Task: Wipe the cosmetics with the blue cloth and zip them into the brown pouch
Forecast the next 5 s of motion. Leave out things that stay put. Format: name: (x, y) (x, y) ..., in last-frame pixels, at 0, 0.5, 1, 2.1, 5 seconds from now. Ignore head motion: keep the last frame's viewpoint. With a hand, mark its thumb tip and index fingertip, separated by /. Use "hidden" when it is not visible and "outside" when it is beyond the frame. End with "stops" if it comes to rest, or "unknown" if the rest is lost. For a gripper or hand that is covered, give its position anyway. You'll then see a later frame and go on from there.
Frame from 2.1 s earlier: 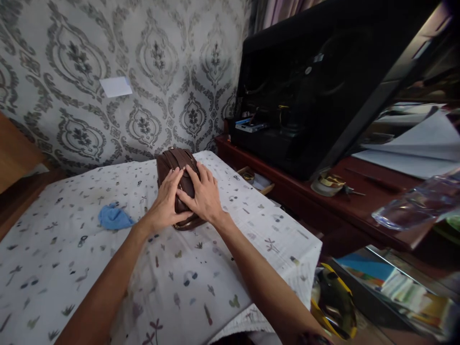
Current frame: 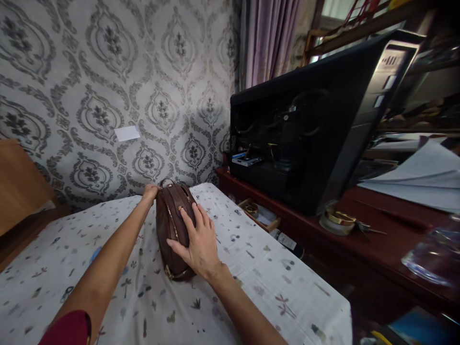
left hand: (164, 183)/(161, 183) (168, 180)/(166, 181) (179, 176)/(177, 177) (178, 177)/(177, 177) (168, 185)/(164, 186)
right hand: (166, 241)/(180, 209) (166, 241)/(180, 209) (165, 242)/(180, 209) (158, 209)/(171, 189) (170, 202)/(169, 194)

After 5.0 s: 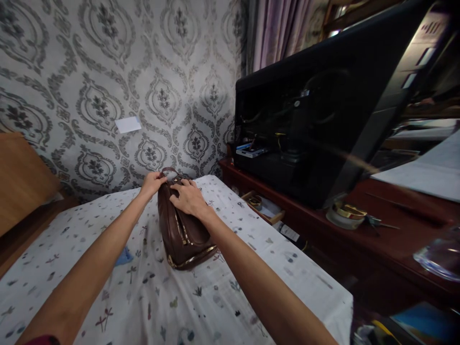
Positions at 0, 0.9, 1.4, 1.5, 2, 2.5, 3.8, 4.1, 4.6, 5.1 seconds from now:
left hand: (170, 177)/(167, 179) (180, 170)/(177, 169) (183, 175)/(178, 177) (182, 174)/(177, 176) (167, 176)/(163, 180) (169, 177)/(164, 181) (185, 178)/(179, 184) stops
right hand: (172, 195)/(171, 186) (169, 196)/(170, 189) (168, 196)/(170, 188) (169, 197)/(170, 189) (174, 202)/(172, 196) (173, 202)/(172, 196) (176, 216)/(175, 202) (180, 215)/(187, 196) (181, 216)/(184, 197) (181, 216)/(182, 197)

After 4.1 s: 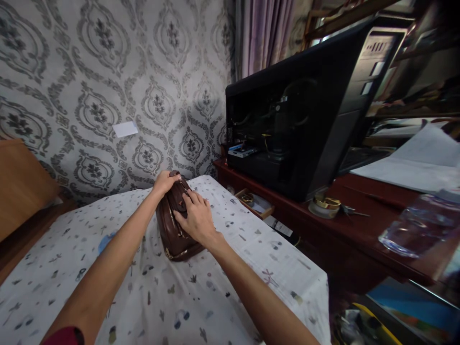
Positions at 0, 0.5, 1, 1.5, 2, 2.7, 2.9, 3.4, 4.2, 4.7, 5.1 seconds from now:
left hand: (180, 177)/(174, 182) (182, 177)/(176, 182) (182, 178)/(177, 183) (185, 181)/(181, 183) (186, 185)/(186, 183) (166, 183)/(163, 186) (165, 181)/(161, 187) unknown
right hand: (176, 210)/(182, 194) (177, 212)/(179, 195) (177, 212)/(177, 195) (176, 212)/(178, 195) (177, 210)/(181, 194) (177, 210)/(181, 194) (177, 210)/(181, 195) (178, 210)/(181, 196) (187, 216)/(187, 203) (189, 218)/(191, 205) (197, 213)/(197, 200)

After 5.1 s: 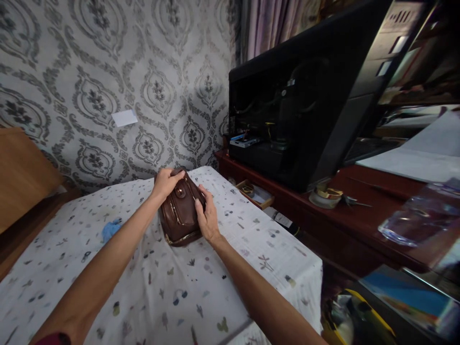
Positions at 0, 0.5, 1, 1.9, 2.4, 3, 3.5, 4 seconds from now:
left hand: (185, 172)/(181, 179) (185, 173)/(180, 180) (187, 168)/(184, 175) (166, 175)/(160, 181) (165, 176)/(163, 182) (183, 180)/(183, 176) (185, 173)/(182, 180) (188, 190)/(186, 182)
right hand: (196, 200)/(197, 188) (189, 203)/(195, 186) (190, 205)/(191, 192) (181, 214)/(177, 201) (180, 216)/(177, 201) (194, 203)/(204, 189) (192, 203)/(200, 188) (201, 198)/(198, 191)

